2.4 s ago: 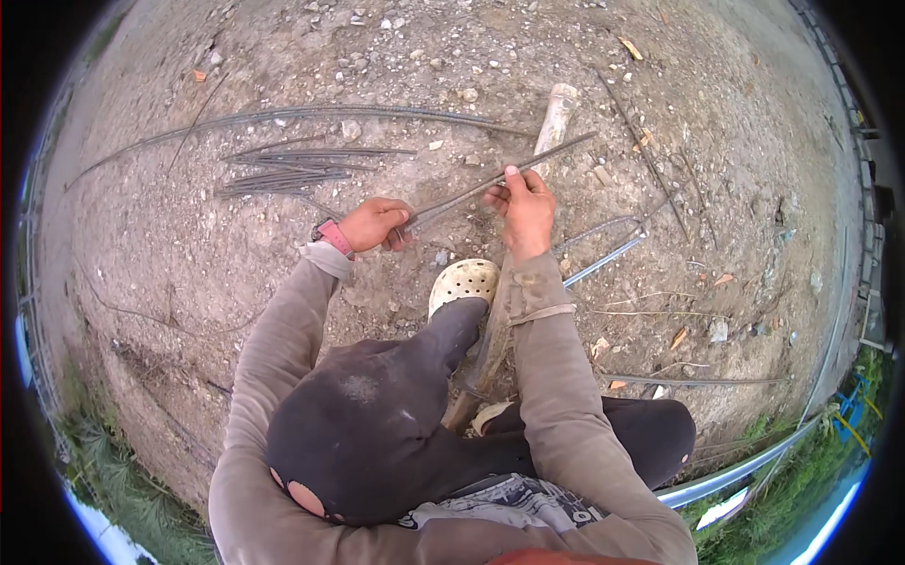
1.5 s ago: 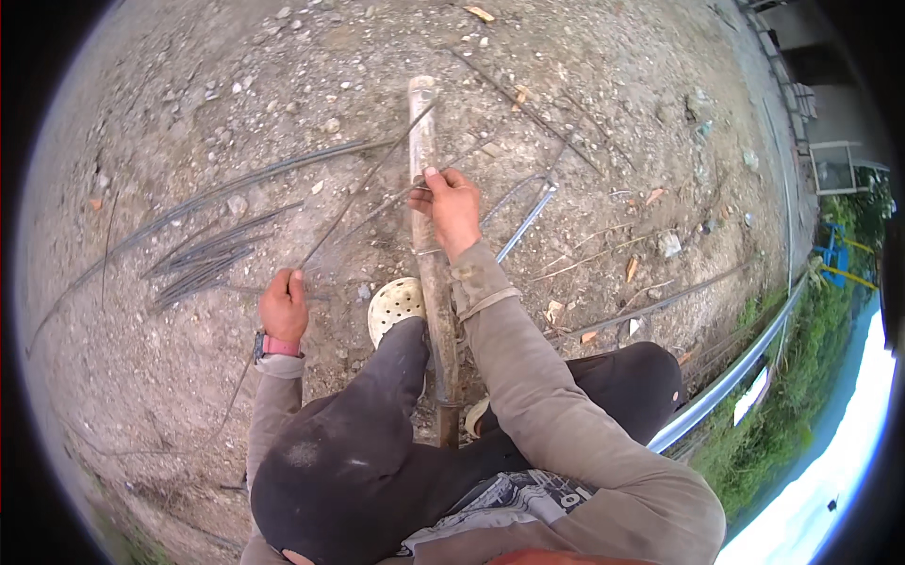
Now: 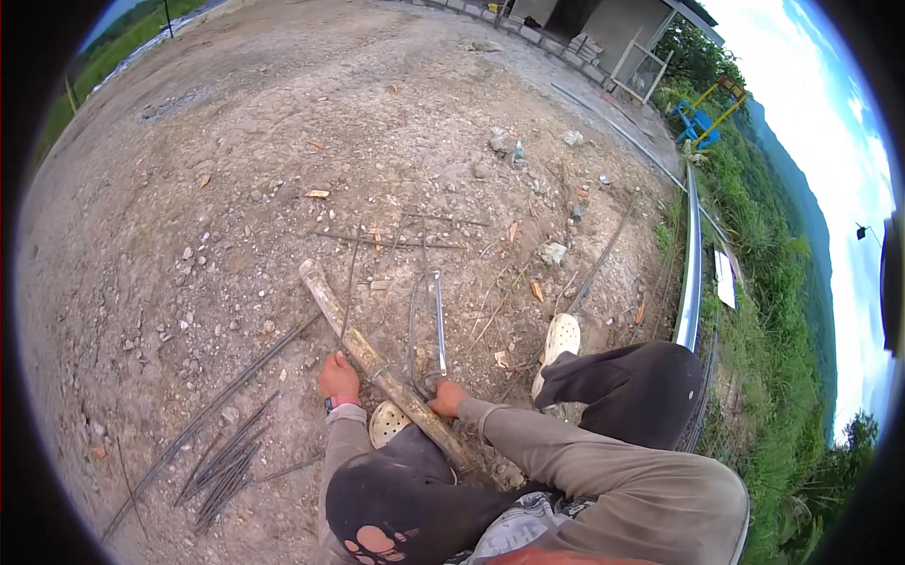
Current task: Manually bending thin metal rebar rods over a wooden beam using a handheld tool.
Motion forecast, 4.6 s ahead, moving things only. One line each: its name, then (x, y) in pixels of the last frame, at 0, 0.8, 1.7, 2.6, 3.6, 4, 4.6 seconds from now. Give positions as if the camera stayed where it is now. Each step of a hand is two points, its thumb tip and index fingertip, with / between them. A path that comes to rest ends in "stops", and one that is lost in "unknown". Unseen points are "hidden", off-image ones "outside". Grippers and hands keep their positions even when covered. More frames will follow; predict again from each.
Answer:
metal-framed hacksaw: (427, 332) (439, 309) (388, 361) (395, 376) (397, 381) (382, 377) (392, 382)
long thin rebar rod: (341, 346) (356, 350) (367, 366) (369, 365) (374, 372) (366, 371) (373, 376)
left hand: (339, 351)/(339, 360) (353, 364)/(352, 372) (366, 371)/(365, 381) (370, 372)/(368, 377) (375, 382)/(377, 394) stops
right hand: (432, 404)/(438, 392) (491, 333)/(494, 342) (442, 385)/(458, 382) (443, 397)/(461, 395) (461, 408)/(475, 404) (448, 401)/(460, 398) (455, 406)/(468, 402)

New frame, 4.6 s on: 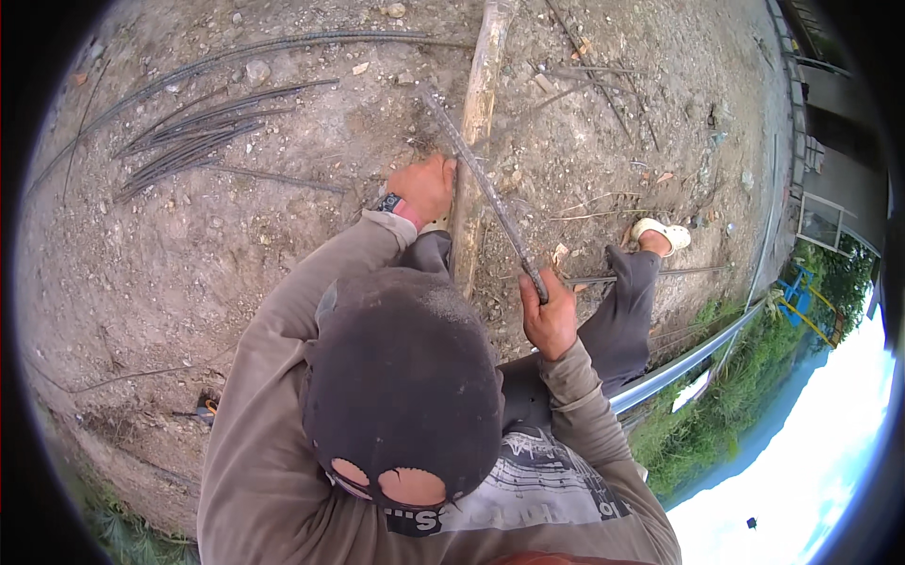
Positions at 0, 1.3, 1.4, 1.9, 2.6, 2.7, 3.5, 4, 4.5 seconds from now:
metal-framed hacksaw: (485, 186) (496, 205) (470, 170) (507, 203) (476, 147) (486, 170) (466, 138) (463, 133) (474, 151)
right hand: (520, 276)/(532, 284) (524, 285)/(534, 294) (513, 264)/(524, 272) (538, 291)/(545, 300) (509, 245)/(518, 252) (519, 262)/(527, 269) (502, 228)/(513, 238) (501, 222)/(512, 230) (507, 245)/(516, 255)

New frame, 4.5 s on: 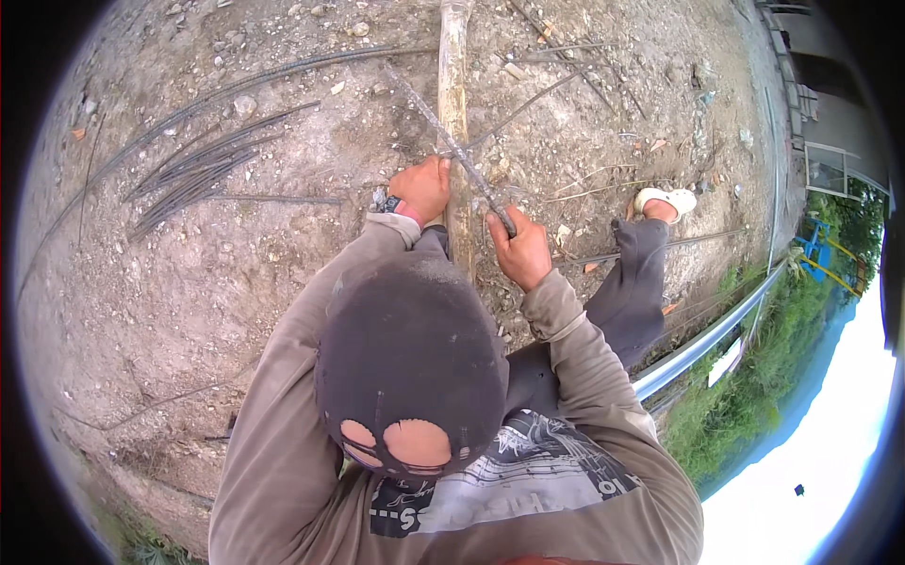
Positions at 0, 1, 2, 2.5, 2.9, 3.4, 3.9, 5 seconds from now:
metal-framed hacksaw: (452, 144) (457, 149) (459, 163) (450, 143) (440, 130) (442, 133) (439, 131) (486, 189)
right hand: (499, 228)/(510, 237) (504, 229)/(515, 237) (499, 236)/(511, 239) (493, 221)/(503, 227) (484, 205)/(496, 215) (486, 210)/(499, 219) (483, 206)/(493, 208) (528, 271)/(538, 279)

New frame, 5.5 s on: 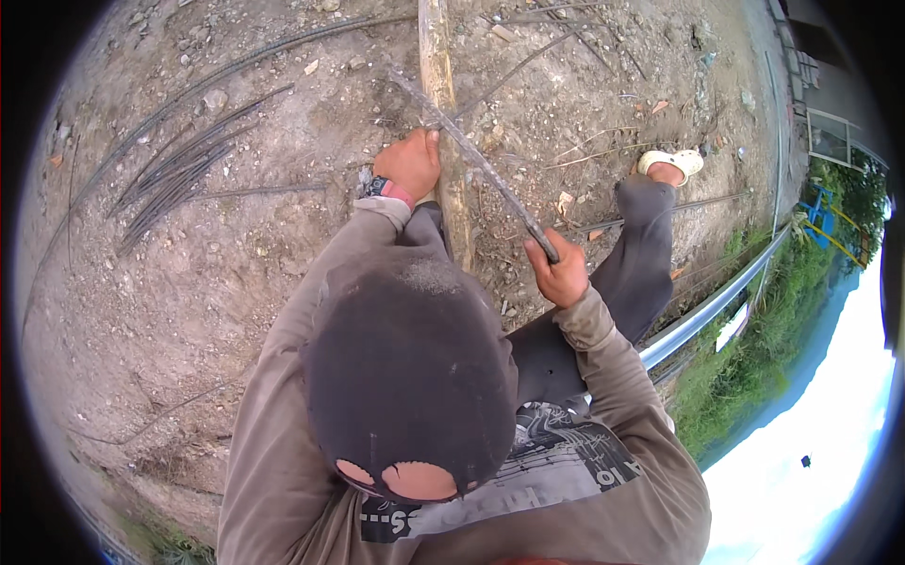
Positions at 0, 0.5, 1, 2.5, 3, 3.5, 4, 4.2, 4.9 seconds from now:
metal-framed hacksaw: (477, 158) (493, 175) (483, 167) (456, 126) (600, 133) (627, 69) stops
long thin rebar rod: (438, 129) (439, 128) (440, 128) (436, 127) (414, 121) (435, 111) (461, 90) (482, 61) (434, 104)
short rebar end piece: hidden hidden hidden hidden hidden (593, 1) (590, 53) (575, 95) (736, 98)
left hand: (435, 134)/(425, 142) (436, 135)/(425, 142) (436, 135)/(426, 144) (432, 129)/(421, 140) (412, 124)/(410, 142) (433, 112)/(448, 140) (460, 95)/(452, 148) (476, 65)/(465, 124) (442, 109)/(443, 118)
right hand: (528, 240)/(538, 247) (537, 259)/(550, 267) (530, 247)/(544, 255) (498, 195)/(510, 202) (572, 179)/(577, 192) outside (588, 3)/(614, 39) (548, 68)/(558, 106) (723, 77)/(717, 90)

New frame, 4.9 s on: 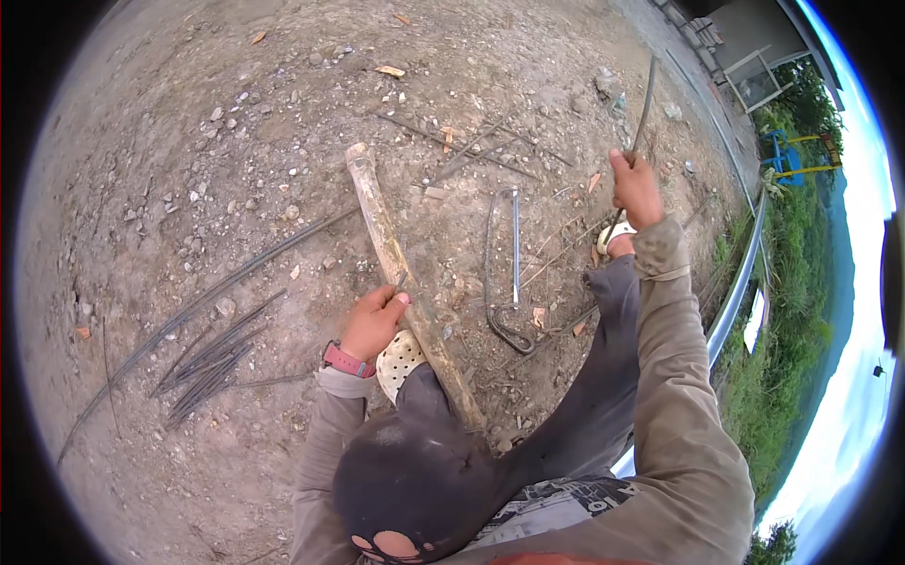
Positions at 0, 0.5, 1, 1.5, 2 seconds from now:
long thin rebar rod: (394, 294) (378, 384) (337, 337) (391, 298) (394, 299)
short thin rebar rod: (474, 160) (472, 162) (463, 191) (408, 239) (410, 234)
left hand: (401, 297)/(406, 302) (380, 398)/(379, 391) (338, 350)/(343, 352) (393, 278)/(398, 278) (394, 284)/(401, 284)
right hand: (613, 149)/(615, 161) (465, 147)/(464, 158) (468, 180)/(464, 181) (411, 240)/(409, 245) (415, 230)/(408, 232)

